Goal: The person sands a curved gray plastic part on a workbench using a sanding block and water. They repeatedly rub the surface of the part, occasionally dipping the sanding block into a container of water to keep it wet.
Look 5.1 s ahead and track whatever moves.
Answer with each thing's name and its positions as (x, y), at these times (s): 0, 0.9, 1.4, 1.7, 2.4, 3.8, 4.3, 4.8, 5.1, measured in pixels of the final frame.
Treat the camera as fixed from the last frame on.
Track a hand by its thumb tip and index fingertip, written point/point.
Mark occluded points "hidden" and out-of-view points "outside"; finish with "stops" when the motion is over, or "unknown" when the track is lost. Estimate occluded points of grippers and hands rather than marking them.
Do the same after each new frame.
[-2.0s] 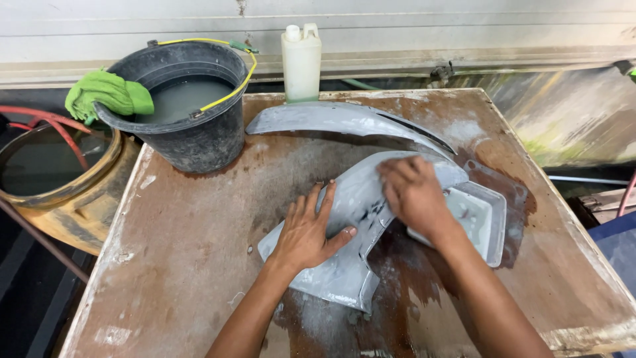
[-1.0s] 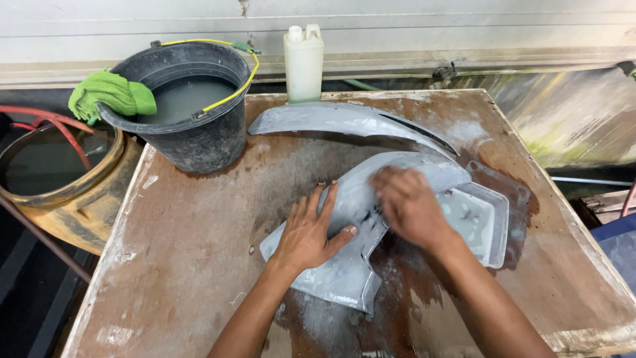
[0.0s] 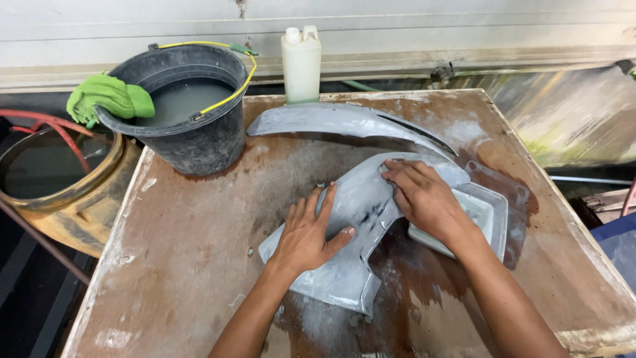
folded dark red sandpaper: (394, 167) (360, 204) (370, 198) (378, 196) (372, 184) (397, 163) (383, 184) (388, 173) (372, 188)
left hand: (350, 231)/(332, 184) (357, 198)/(353, 191) (368, 202)/(360, 191) (380, 210)/(367, 191) (357, 234)/(333, 182) (357, 235)/(334, 181) (357, 235)/(335, 182) (344, 219)/(334, 183) (344, 217)/(335, 182)
right hand: (396, 185)/(385, 175) (370, 226)/(361, 210) (378, 208)/(375, 194) (383, 196)/(379, 185) (361, 219)/(358, 184) (382, 204)/(383, 165) (367, 222)/(370, 187) (370, 211)/(373, 174) (359, 226)/(356, 189)

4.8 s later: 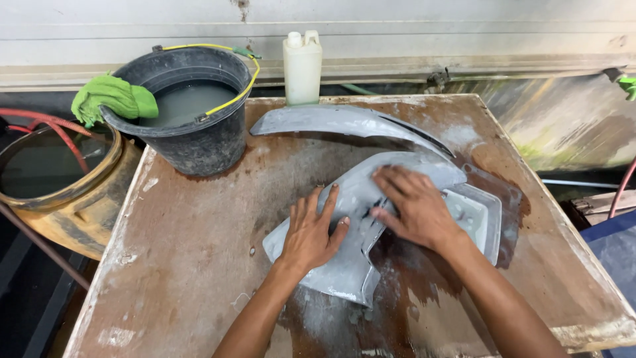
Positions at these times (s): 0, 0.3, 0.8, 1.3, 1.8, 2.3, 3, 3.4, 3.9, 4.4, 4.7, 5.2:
folded dark red sandpaper: (388, 176) (373, 190) (394, 168) (381, 181) (379, 204) (452, 215) (445, 200) (448, 202) (452, 205) (458, 209) stops
dark red sandpaper piece: (461, 216) (461, 216) (461, 216) (461, 216) (461, 216) hidden hidden (438, 207) (433, 208) (383, 198) (374, 189) (371, 168)
left hand: (345, 221)/(335, 185) (345, 219)/(336, 184) (346, 220)/(336, 184) (345, 221)/(335, 186) (344, 220)/(334, 185) (341, 218)/(331, 184) (340, 217)/(330, 184) (340, 217)/(330, 183) (345, 215)/(335, 185) (381, 204)/(381, 188) (371, 186)/(360, 183) (367, 168)/(359, 165)
right hand: (371, 213)/(373, 177) (360, 227)/(357, 192) (374, 200)/(381, 166) (359, 218)/(365, 181) (376, 218)/(367, 208) (436, 238)/(449, 221) (430, 210)/(435, 205) (429, 210)/(433, 201) (440, 212)/(431, 201) (385, 206)/(387, 199) (380, 194)/(384, 183) (371, 174)/(374, 166)

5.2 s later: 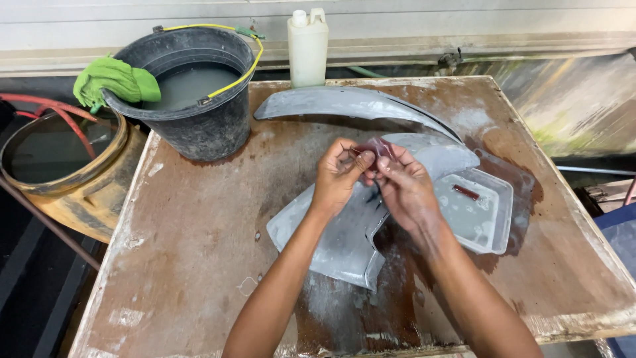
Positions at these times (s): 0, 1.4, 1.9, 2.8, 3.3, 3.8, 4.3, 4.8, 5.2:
dark red sandpaper piece: (377, 152) (376, 185) (393, 162) (390, 159) (394, 158) (378, 169) (374, 181) (370, 190) (379, 179)
left hand: (373, 153)/(365, 150) (348, 219)/(332, 176) (346, 217)/(331, 177) (341, 212)/(334, 176) stops
right hand: (377, 159)/(380, 151) (368, 199)/(365, 191) (386, 177)/(385, 173) (387, 172)/(384, 160) (371, 197)/(378, 157) (368, 183)/(365, 174) (366, 194)/(361, 185) (359, 204)/(359, 199) (366, 186)/(370, 191)

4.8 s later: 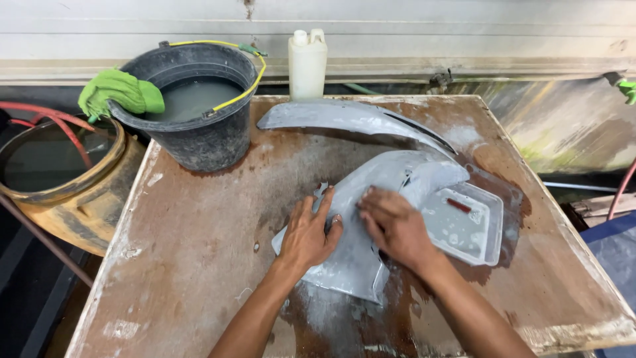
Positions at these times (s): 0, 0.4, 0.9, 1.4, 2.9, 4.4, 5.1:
dark red sandpaper piece: (371, 198) (379, 187) (373, 194) (379, 185) (401, 166) (381, 185) (389, 177)
left hand: (337, 218)/(331, 188) (336, 218)/(330, 187) (336, 219)/(330, 189) (335, 218)/(330, 189) (335, 219)/(329, 190) (332, 218)/(327, 190) (351, 243)/(336, 192)
right hand: (359, 212)/(358, 208) (365, 195)/(368, 200) (360, 204)/(361, 202) (367, 191)/(373, 195) (391, 171)/(394, 172) (372, 193)/(375, 196) (375, 184)/(380, 187)

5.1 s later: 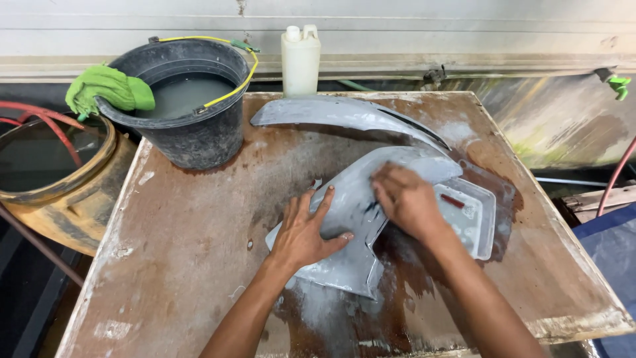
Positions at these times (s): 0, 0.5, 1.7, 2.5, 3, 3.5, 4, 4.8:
dark red sandpaper piece: (384, 174) (371, 184) (383, 168) (392, 162) (388, 162) (372, 178) (355, 194) (369, 180)
right hand: (370, 181)/(374, 184) (358, 193)/(361, 193) (373, 176)/(375, 179) (386, 168)/(387, 166) (377, 170)/(380, 171) (357, 185)/(363, 189) (345, 208)/(348, 205) (353, 190)/(359, 193)

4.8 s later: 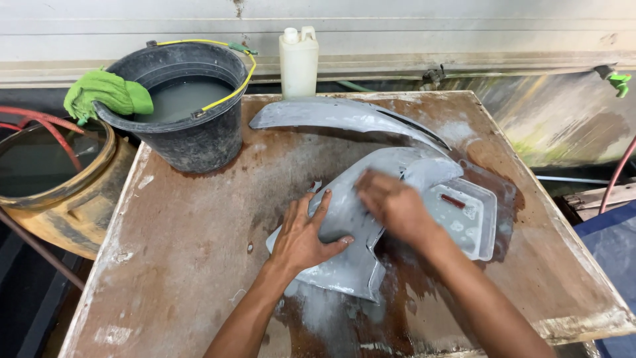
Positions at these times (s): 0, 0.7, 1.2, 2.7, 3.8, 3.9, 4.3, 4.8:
dark red sandpaper piece: (369, 181) (380, 166) (388, 161) (352, 200) (376, 175) (363, 200) (361, 201) (356, 206)
right hand: (353, 192)/(359, 195) (369, 175)/(375, 178) (381, 167)/(382, 165) (345, 219)/(344, 215) (359, 185)/(367, 184) (351, 213)/(353, 211) (348, 217)/(348, 213) (348, 222)/(348, 217)

